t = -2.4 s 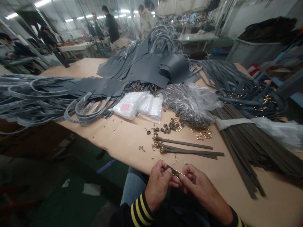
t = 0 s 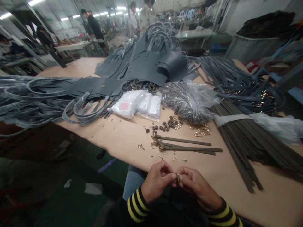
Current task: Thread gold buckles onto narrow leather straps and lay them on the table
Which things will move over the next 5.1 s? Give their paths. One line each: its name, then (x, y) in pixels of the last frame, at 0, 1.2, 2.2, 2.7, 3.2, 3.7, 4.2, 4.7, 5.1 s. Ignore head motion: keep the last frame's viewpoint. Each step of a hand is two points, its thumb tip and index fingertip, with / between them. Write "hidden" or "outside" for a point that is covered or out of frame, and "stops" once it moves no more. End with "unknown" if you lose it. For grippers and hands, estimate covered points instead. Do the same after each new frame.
olive leather strap with gold buckle: (178, 178) (176, 181) (180, 195) (177, 190) (172, 168) (168, 150) (175, 149) (190, 154) (194, 165)
small olive keeper loop: hidden hidden hidden hidden hidden hidden hidden (170, 157) (173, 169)
left hand: (179, 175)/(173, 175) (180, 189)/(182, 182) (180, 196)/(172, 194) (178, 189)/(172, 189) (168, 166)/(165, 166) (160, 152)/(159, 155) (158, 149)/(158, 154) (164, 158)/(165, 163) (169, 168)/(169, 173)
right hand: (177, 175)/(180, 181) (175, 181)/(181, 184) (185, 192)/(184, 195) (180, 188)/(186, 194) (170, 167)/(172, 171) (162, 151)/(162, 153) (165, 130)/(167, 131) (171, 162)/(174, 164) (173, 174)/(179, 175)

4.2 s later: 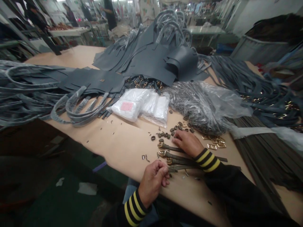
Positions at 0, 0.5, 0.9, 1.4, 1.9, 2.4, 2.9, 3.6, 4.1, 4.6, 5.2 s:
olive leather strap with gold buckle: (189, 168) (213, 181) (226, 203) (228, 215) (233, 224) (234, 211) (224, 213) (227, 223) outside outside (218, 224)
small olive keeper loop: hidden (186, 180) (194, 204) (197, 213) (196, 213) hidden hidden hidden hidden hidden (201, 215)
left hand: (168, 166)/(167, 171) (179, 182)/(179, 188) (189, 202)/(187, 206) (192, 210)/(191, 216) (188, 206)/(184, 207) (195, 218)/(200, 212) (192, 214)/(189, 205) (189, 211)/(183, 205) (200, 222)/(194, 215) (195, 215)/(197, 220) (188, 208)/(189, 215)
right hand: (175, 139)/(176, 141) (188, 188)/(191, 191) (196, 213)/(202, 213) (198, 219)/outside (198, 212)/(201, 217) (197, 209)/(202, 220) (202, 221)/(197, 199) (198, 218)/(198, 214) (202, 217)/(204, 223) (201, 217)/(204, 224) (207, 223)/outside

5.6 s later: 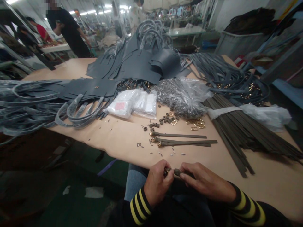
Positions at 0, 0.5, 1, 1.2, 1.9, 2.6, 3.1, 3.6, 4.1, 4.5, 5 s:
olive leather strap with gold buckle: (188, 174) (187, 173) (185, 172) (185, 172) (176, 164) (186, 138) stops
narrow olive leather strap: hidden hidden hidden hidden hidden hidden (187, 166) (175, 172) (175, 174) (176, 173) (174, 169)
left hand: (171, 171)/(171, 175) (172, 168)/(173, 172) (172, 166)/(173, 170) (171, 166)/(173, 171) (176, 164)/(178, 166) (167, 144)/(168, 140) (187, 147)/(188, 152) (176, 159)/(183, 168) (168, 156)/(169, 171) (169, 161)/(169, 166) (166, 165)/(171, 169)
right hand: (181, 175)/(185, 183) (179, 172)/(184, 180) (180, 170)/(183, 178) (178, 171)/(184, 177) (181, 164)/(184, 170) (226, 129)/(224, 130) (194, 183)/(201, 185) (178, 170)/(178, 174) (176, 174)/(172, 177) (175, 171)/(174, 174) (170, 167)/(170, 169)

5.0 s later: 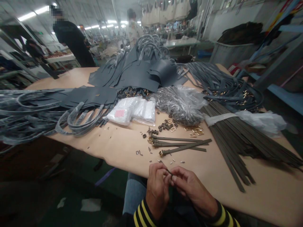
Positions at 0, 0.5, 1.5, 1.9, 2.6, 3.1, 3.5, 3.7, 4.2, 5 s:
narrow olive leather strap: (173, 178) (173, 176) (171, 179) (171, 180) (173, 179) (173, 172) (181, 156) (182, 156) (182, 154) (186, 154)
left hand: (165, 174)/(170, 178) (156, 165)/(160, 172) (159, 163)/(158, 172) (158, 163)/(159, 173) (157, 168)/(158, 168) (167, 162)/(167, 168) (160, 129)/(161, 131) (161, 128)/(162, 130) (158, 131)/(157, 132) (165, 133)/(167, 133)
right hand: (169, 176)/(169, 178) (171, 175)/(172, 177) (167, 177)/(174, 188) (168, 180)/(171, 192) (170, 181)/(164, 176) (172, 169)/(174, 178) (177, 151)/(180, 159) (177, 152)/(180, 159) (176, 151)/(181, 159) (181, 148)/(179, 156)

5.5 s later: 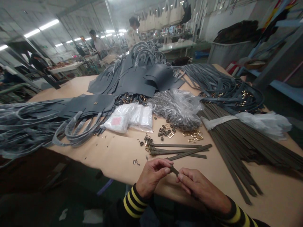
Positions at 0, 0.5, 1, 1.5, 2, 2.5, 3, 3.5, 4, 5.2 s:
narrow olive leather strap: (180, 177) (178, 183) (186, 176) (200, 157) (204, 171) (189, 188) (188, 190) (186, 191) (188, 191) (190, 194)
gold buckle: (170, 135) (170, 135) (170, 135) (175, 146) (182, 163) (174, 183) (170, 186) (171, 188) (170, 187) (174, 196)
small olive keeper loop: (170, 168) (174, 181) (177, 170) hidden hidden hidden hidden hidden hidden hidden
left hand: (171, 170)/(171, 169) (176, 177)/(174, 180) (176, 164)/(175, 169) (172, 133)/(174, 134) (186, 158)/(181, 163) (173, 177)/(172, 183) (168, 181)/(167, 188) (172, 192)/(176, 193) (171, 186)/(168, 191) (172, 190)/(169, 197)
right hand: (176, 173)/(179, 185) (174, 176)/(176, 186) (183, 172)/(188, 183) (196, 151)/(199, 158) (189, 166)/(190, 171) (173, 185)/(177, 191) (171, 187)/(176, 194) (169, 187)/(170, 194) (171, 186)/(175, 195) (175, 189)/(179, 199)

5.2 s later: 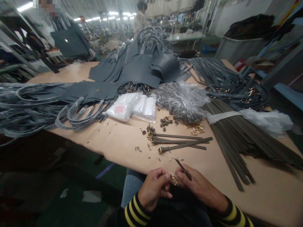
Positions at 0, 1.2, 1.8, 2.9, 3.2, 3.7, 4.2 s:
narrow olive leather strap: (189, 177) (183, 184) (182, 183) (182, 183) (180, 183) (176, 179) (175, 179)
left hand: (173, 173)/(170, 179) (169, 170)/(166, 176) (169, 172)/(170, 177) (178, 179)/(176, 184) (176, 178)/(174, 181) (171, 179)/(171, 180) (173, 177)/(170, 177)
right hand: (176, 172)/(179, 181) (183, 182)/(187, 193) (181, 180)/(185, 190) (174, 181)/(178, 189) (174, 181)/(178, 189) (171, 179)/(174, 187) (173, 180)/(177, 186)

